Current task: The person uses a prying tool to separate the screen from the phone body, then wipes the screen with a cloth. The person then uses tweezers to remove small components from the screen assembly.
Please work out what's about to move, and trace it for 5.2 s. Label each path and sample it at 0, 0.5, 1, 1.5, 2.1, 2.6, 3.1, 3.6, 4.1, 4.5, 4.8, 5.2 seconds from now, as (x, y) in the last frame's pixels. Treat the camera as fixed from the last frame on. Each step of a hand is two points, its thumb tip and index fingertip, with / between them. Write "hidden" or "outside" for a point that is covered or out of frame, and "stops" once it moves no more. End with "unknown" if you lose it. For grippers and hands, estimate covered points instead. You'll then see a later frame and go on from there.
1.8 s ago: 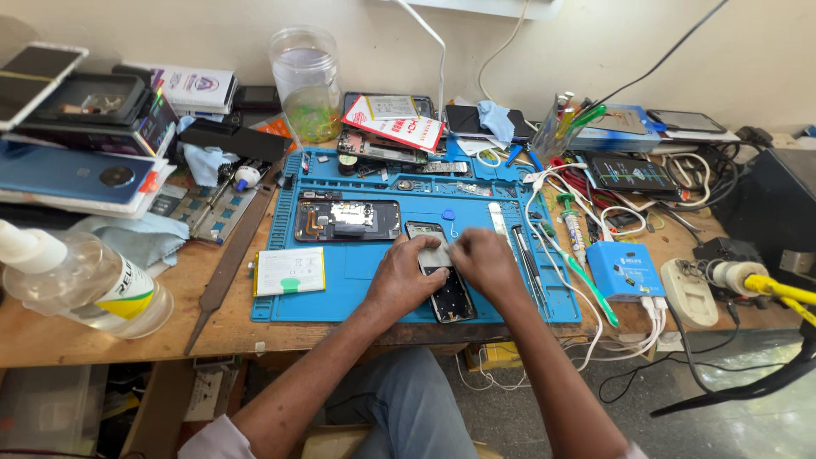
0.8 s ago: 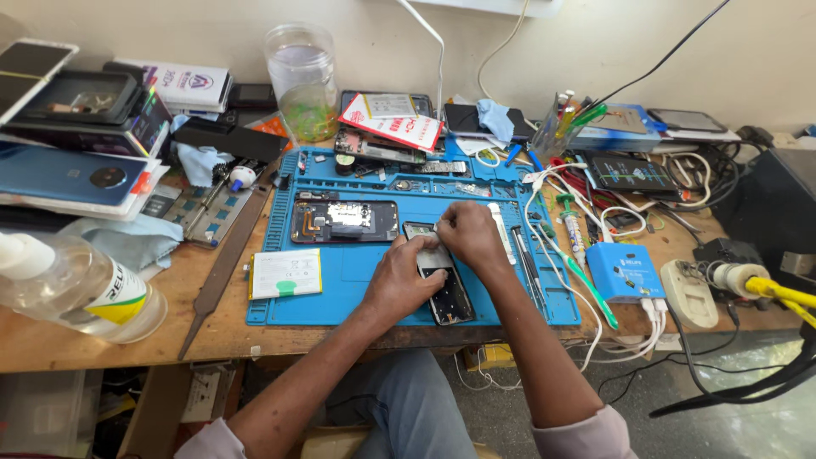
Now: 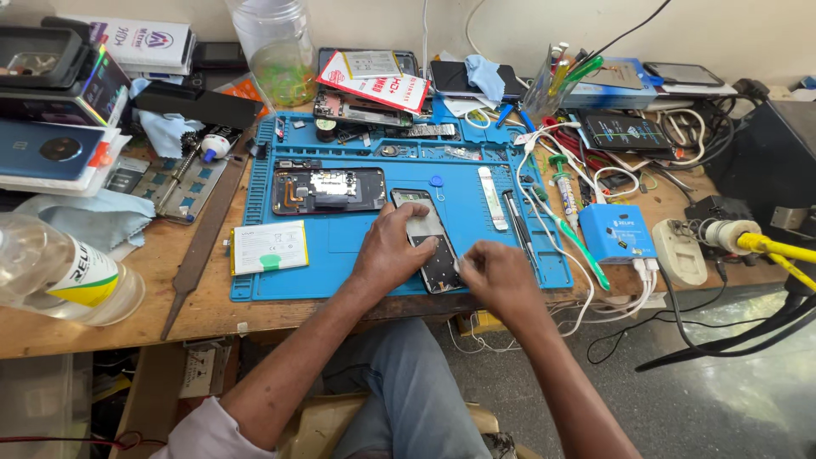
phone screen assembly: (427, 241) (428, 242) (429, 242) (429, 240) (430, 240) (428, 243) (423, 236) (409, 251) (370, 199) (386, 207) (404, 272) (400, 270)
small crumpled grey cloth: (459, 266) (457, 265) (455, 253) (448, 240) (448, 228) (465, 282) (465, 277) (460, 252) (416, 283) (475, 226) (479, 258) (451, 267)
left hand: (433, 242)/(422, 212) (434, 244)/(424, 213) (433, 244)/(424, 213) (434, 244)/(423, 211) (432, 244)/(422, 213) (430, 244)/(421, 216) (430, 257)/(405, 213) (420, 288)/(441, 228) (366, 182)/(395, 171) (393, 236)/(399, 196) (421, 305)/(432, 263) (418, 303)/(434, 260)
right hand: (461, 263)/(469, 262) (463, 258)/(470, 260) (458, 247)/(464, 246) (452, 235)/(458, 233) (449, 223)/(456, 225) (468, 281)/(474, 277) (471, 276)/(467, 271) (467, 249)/(463, 248) (416, 290)/(407, 271) (472, 231)/(467, 218) (486, 261)/(481, 250) (451, 263)/(454, 259)

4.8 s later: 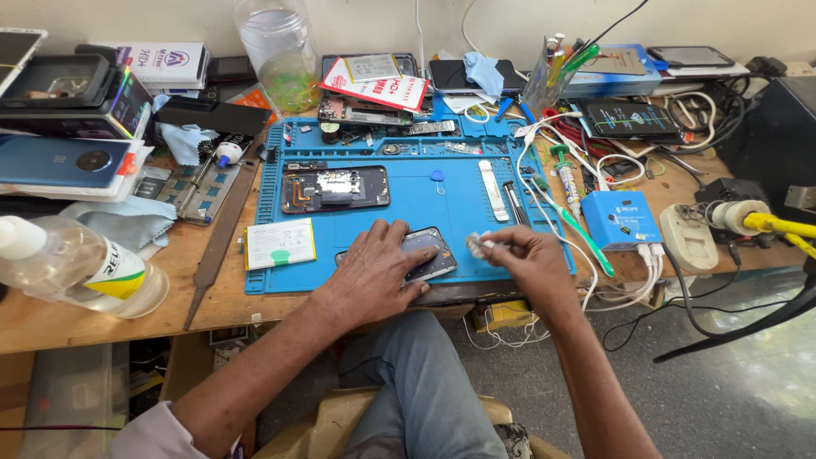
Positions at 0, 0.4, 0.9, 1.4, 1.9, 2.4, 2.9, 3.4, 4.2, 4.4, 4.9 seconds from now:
small crumpled grey cloth: (479, 245) (454, 256) (457, 249) (466, 261) (507, 240) (473, 260) (450, 236) (439, 234) (443, 234) (476, 221) (516, 170)
right hand: (486, 247)/(481, 237) (453, 251)/(456, 247) (458, 238)/(462, 237) (468, 258)/(460, 251) (510, 245)/(502, 231) (476, 258)/(472, 244) (451, 228)/(451, 224) (438, 224)/(443, 223) (447, 226)/(449, 225) (467, 222)/(465, 219) (553, 180)/(551, 151)

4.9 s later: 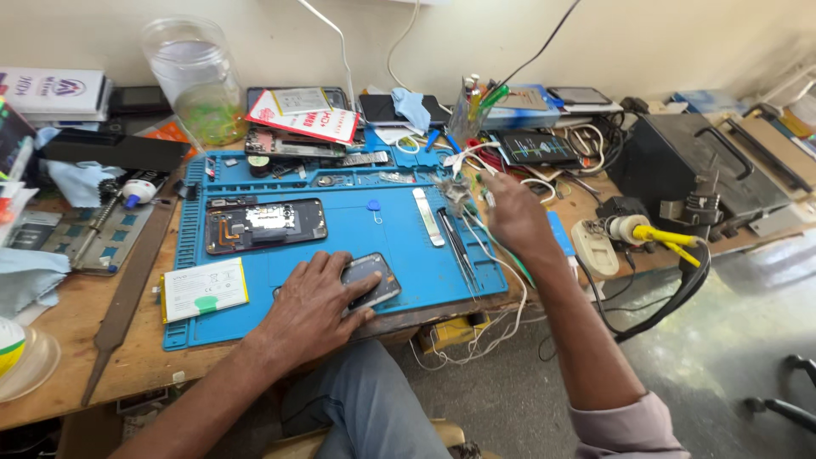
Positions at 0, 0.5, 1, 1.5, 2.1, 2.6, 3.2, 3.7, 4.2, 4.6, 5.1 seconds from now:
metal tweezers: (463, 250) (456, 244) (505, 259) (456, 257) (446, 282) (438, 289) (435, 307) (431, 308) (445, 296) stops
right hand: (482, 205)/(478, 179) (458, 275)/(463, 266) (491, 268)/(497, 241) (417, 261)/(419, 245) (408, 270)/(408, 256) (402, 272)/(403, 259) (404, 280)/(403, 263) (402, 281)/(399, 264) (408, 273)/(407, 260) stops

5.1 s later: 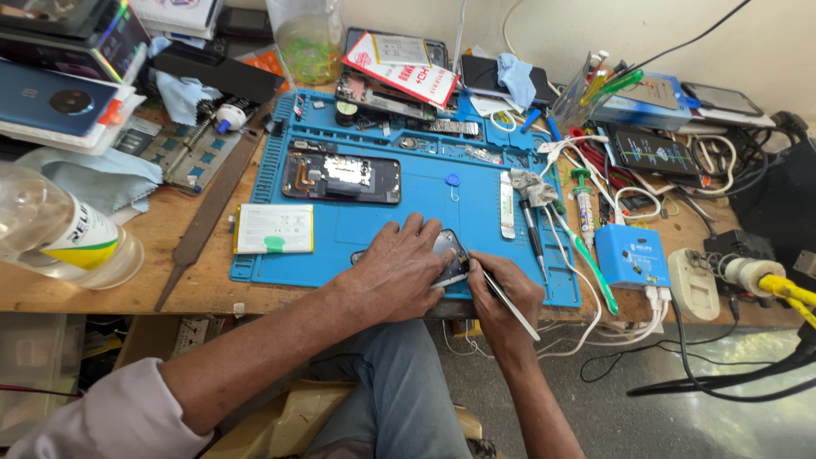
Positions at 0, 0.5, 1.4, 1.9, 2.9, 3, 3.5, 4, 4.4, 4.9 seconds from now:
phone screen assembly: (420, 264) (417, 262) (400, 268) (400, 266) (396, 266) (398, 266) (393, 267) (403, 288) (416, 283) (419, 283)
metal tweezers: (510, 303) (506, 274) (462, 297) (454, 293) (412, 311) (424, 302) (456, 261) (520, 283) (510, 292) (491, 279)
left hand: (434, 293)/(440, 257) (436, 294)/(440, 258) (404, 306)/(399, 260) (406, 307)/(400, 259) (377, 315)/(341, 253) (377, 315)/(340, 253) (377, 314)/(344, 252) (359, 310)/(372, 261) (388, 305)/(402, 267) (392, 304)/(405, 268)
right hand: (472, 262)/(473, 247) (465, 245)/(466, 231) (427, 253)/(428, 240) (429, 252)/(430, 238) (379, 268)/(382, 254) (382, 266)/(385, 251) (408, 248)/(408, 237) (461, 270)/(458, 258) (453, 277)/(448, 263) (436, 270)/(429, 256)

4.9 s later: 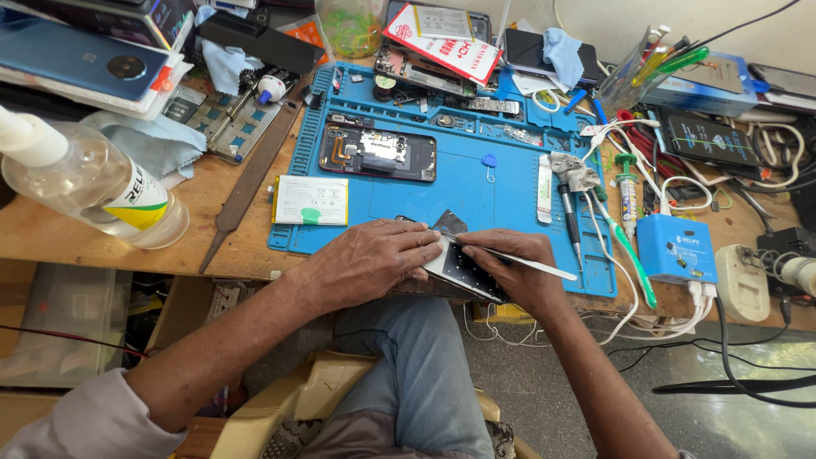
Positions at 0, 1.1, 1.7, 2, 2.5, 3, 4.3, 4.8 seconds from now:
metal tweezers: (525, 263) (491, 233) (506, 236) (488, 231) (535, 253) (566, 279) stops
right hand: (469, 251)/(462, 236) (443, 234)/(436, 220) (440, 231)/(433, 217) (432, 227)/(425, 213) (471, 249)/(464, 237) (492, 261)/(485, 249) (489, 257)/(484, 245) (504, 268)/(495, 255)

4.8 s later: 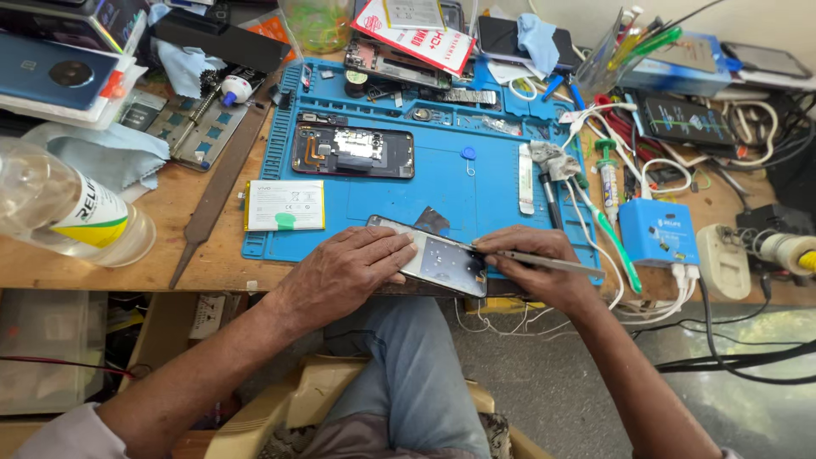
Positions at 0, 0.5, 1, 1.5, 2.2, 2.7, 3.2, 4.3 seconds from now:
metal tweezers: (548, 263) (553, 274) (567, 277) (567, 282) (527, 262) (541, 262) (524, 255) (448, 229)
left hand: (402, 284)/(412, 248) (401, 285)/(412, 248) (402, 285)/(413, 249) (402, 286)/(413, 249) (402, 283)/(413, 248) (403, 284)/(413, 246) (398, 283)/(408, 247) (383, 285)/(349, 195)
right hand: (490, 260)/(479, 247) (498, 262)/(486, 251) (509, 264)/(498, 253) (498, 261)/(491, 251) (468, 251)/(459, 238) (469, 245)/(459, 234) (456, 242)/(443, 232) (397, 228)/(386, 216)

